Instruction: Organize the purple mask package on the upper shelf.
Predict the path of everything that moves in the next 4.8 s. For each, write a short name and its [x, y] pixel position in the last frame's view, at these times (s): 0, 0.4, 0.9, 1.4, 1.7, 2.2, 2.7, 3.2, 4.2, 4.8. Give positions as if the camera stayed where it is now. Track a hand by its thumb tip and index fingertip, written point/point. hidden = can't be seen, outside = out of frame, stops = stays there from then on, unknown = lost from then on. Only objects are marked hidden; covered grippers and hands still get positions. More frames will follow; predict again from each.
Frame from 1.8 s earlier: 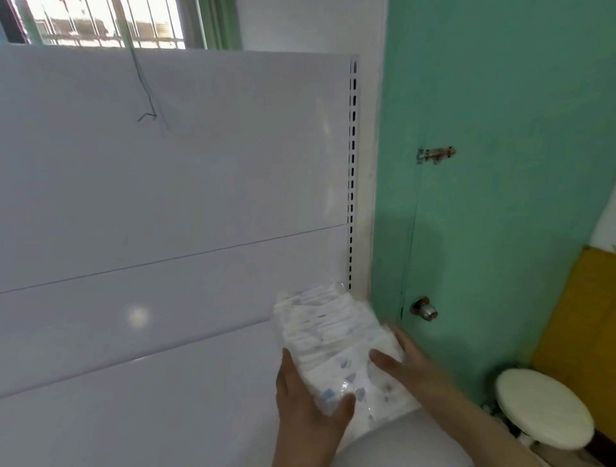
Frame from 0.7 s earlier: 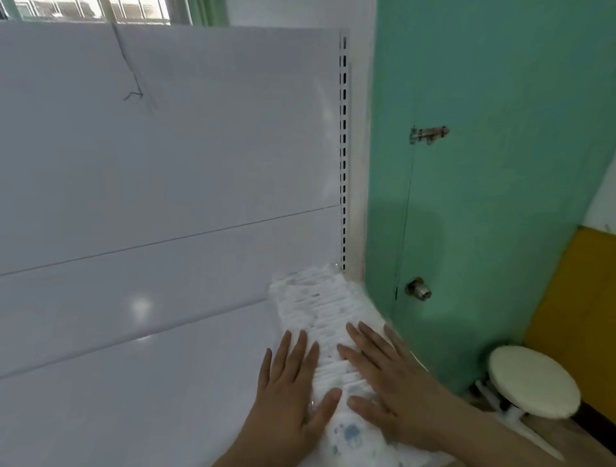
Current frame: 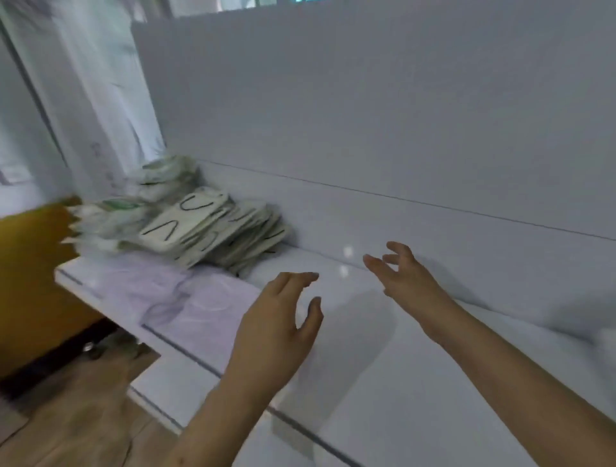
bunch of purple mask packs: [223, 318] [199, 323] [204, 276] [241, 285] [252, 302] [412, 304] [486, 292] [494, 305] hidden [141, 224]
bunch of purple mask packs: [135, 284] [135, 284] [135, 284] [135, 284] [135, 284] [135, 284] [135, 284] [135, 284] [135, 284] [125, 296]
left hand: [318, 298]/[319, 270] [190, 340]/[192, 319] [221, 297]/[232, 275] [236, 318]/[239, 280] [243, 335]/[251, 295] [386, 313]/[399, 302] [458, 299]/[412, 265] [438, 295]/[407, 265] [81, 272]/[85, 260] [109, 278]/[103, 277]
right hand: [361, 253]/[381, 240] [209, 337]/[239, 320] [243, 314]/[259, 288] [297, 329]/[331, 279] [288, 339]/[320, 296] [478, 325]/[486, 323] [479, 341]/[486, 288] [472, 326]/[478, 290] [175, 250]/[192, 257] [135, 285]/[143, 297]

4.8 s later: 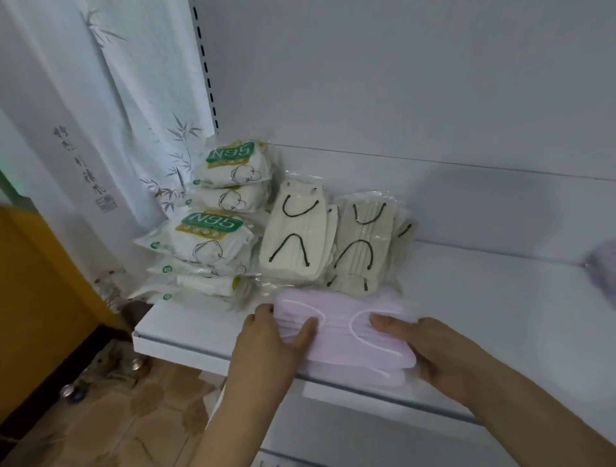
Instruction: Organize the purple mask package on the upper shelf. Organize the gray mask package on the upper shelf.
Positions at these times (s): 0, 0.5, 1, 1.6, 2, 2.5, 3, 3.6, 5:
bunch of purple mask packs: [345, 335] [414, 353] [388, 335] [393, 330] [463, 340] outside outside outside hidden
left hand: [315, 316]/[278, 310] [373, 337]/[358, 325] [350, 352]/[328, 295] [344, 363]/[323, 291] [429, 370]/[388, 302] outside outside outside [313, 263]/[315, 246]
right hand: [371, 323]/[366, 333] [465, 362]/[440, 332] [436, 358]/[435, 297] [426, 361]/[440, 283] [493, 355]/[494, 310] outside outside outside [350, 234]/[356, 240]

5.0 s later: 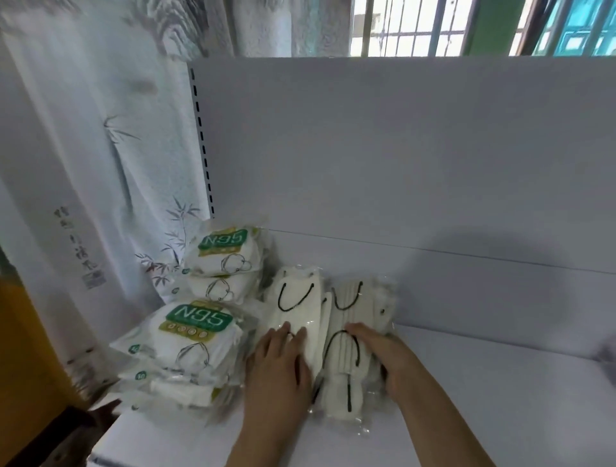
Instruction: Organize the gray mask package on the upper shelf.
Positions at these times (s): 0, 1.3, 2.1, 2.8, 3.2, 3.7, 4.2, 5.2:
bunch of gray mask packs: [351, 342] [451, 349] [468, 421] [478, 428] [473, 426] [484, 421] [552, 370] [565, 410]
left hand: [301, 360]/[304, 337] [460, 369]/[434, 317] [421, 433]/[404, 371] [452, 445]/[438, 373] [451, 458]/[431, 370] [459, 452]/[429, 365] [542, 386]/[516, 358] [496, 314]/[484, 324]
right hand: [341, 326]/[348, 328] [517, 345]/[514, 321] [552, 451]/[540, 394] outside/[536, 372] outside/[541, 387] [567, 465]/[564, 373] outside [608, 338]/[596, 320]

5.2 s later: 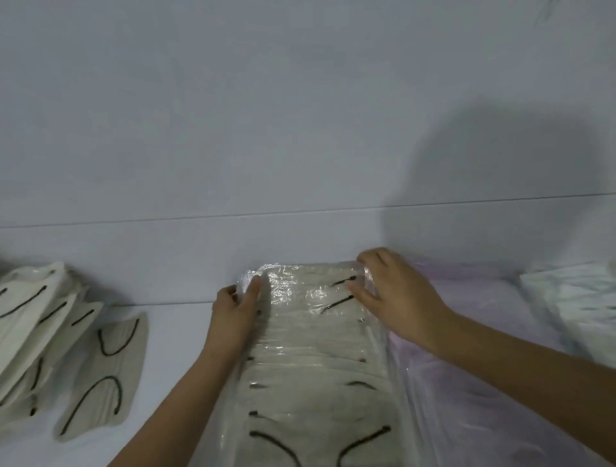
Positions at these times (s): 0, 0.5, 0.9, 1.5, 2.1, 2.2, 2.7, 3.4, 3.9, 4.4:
bunch of gray mask packs: [313, 366] [322, 375] [321, 386] [283, 395] [286, 405] [287, 409] [316, 413] [318, 400] [307, 378] [318, 382]
single gray mask pack: [104, 374] [104, 374] [125, 365] [85, 407] outside outside outside stops
left hand: [260, 277]/[256, 290] [279, 289]/[267, 287] [176, 380]/[136, 372] outside/[24, 432] outside/[240, 408] outside/[240, 405] [259, 305]/[228, 316] [271, 284]/[268, 310] [277, 283]/[274, 304] [211, 316]/[202, 288]
right hand: [344, 283]/[354, 261] [353, 285]/[351, 269] [229, 343]/[233, 316] [121, 374]/[138, 362] outside/[352, 417] outside/[325, 427] [269, 446]/[304, 359] [283, 409]/[319, 332] [301, 350]/[336, 304] [239, 292]/[287, 245]

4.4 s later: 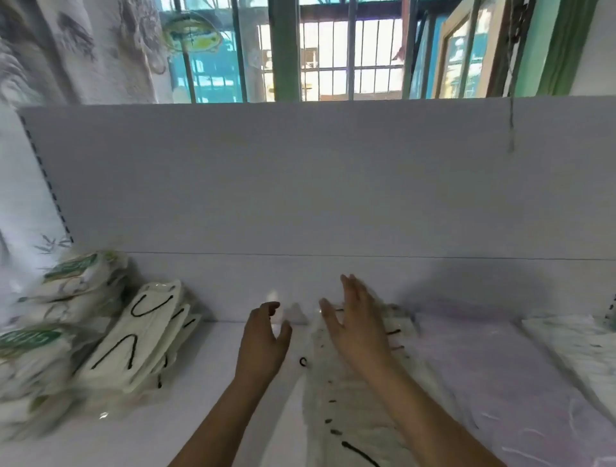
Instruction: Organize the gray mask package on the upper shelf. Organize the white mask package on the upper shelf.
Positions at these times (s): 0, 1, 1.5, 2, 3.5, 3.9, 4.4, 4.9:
bunch of white mask packs with black loops: [135, 335] [141, 342] [189, 354] [208, 390] [201, 371] [190, 396] [227, 325] [249, 356]
left hand: [287, 322]/[279, 304] [85, 380]/[115, 351] [143, 368]/[160, 343] [166, 402]/[188, 349] [120, 411]/[142, 358] [115, 433]/[143, 357] [178, 334]/[187, 313] [202, 314]/[195, 308]
right hand: [322, 297]/[343, 275] [116, 340]/[128, 348] [142, 342]/[175, 324] [170, 416]/[200, 330] [212, 402]/[235, 354] [193, 430]/[229, 353] [233, 322]/[253, 303] [227, 349]/[257, 328]

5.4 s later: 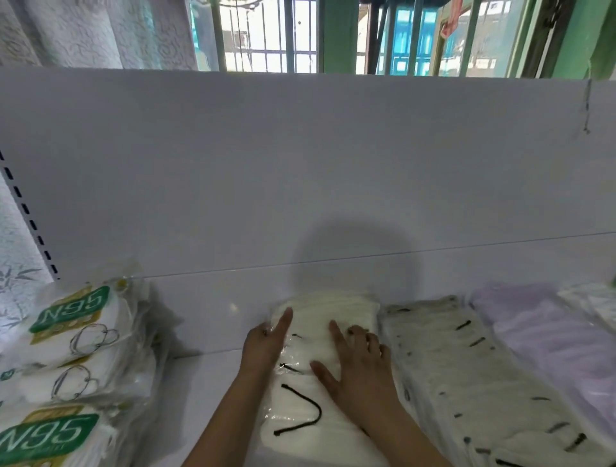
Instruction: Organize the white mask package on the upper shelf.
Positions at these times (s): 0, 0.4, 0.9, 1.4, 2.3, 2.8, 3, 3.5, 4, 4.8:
bunch of white mask packs with black loops: [322, 376] [324, 384] [322, 383] [321, 382] [330, 416] [331, 411] [333, 407] [334, 405] [332, 402] [345, 404]
left hand: [290, 308]/[288, 331] [288, 320]/[284, 332] [277, 318]/[286, 328] [280, 333]/[282, 333] outside/[291, 418] [291, 355]/[281, 376] [292, 350]/[291, 363] [293, 353]/[274, 328] outside/[304, 440] [323, 438]/[323, 383]
right hand: [314, 365]/[334, 335] [312, 349]/[332, 332] [327, 330]/[368, 297] [344, 317]/[361, 305] outside/[340, 445] outside/[337, 438] outside/[334, 429] outside/[339, 420] outside/[379, 446] outside/[369, 441]

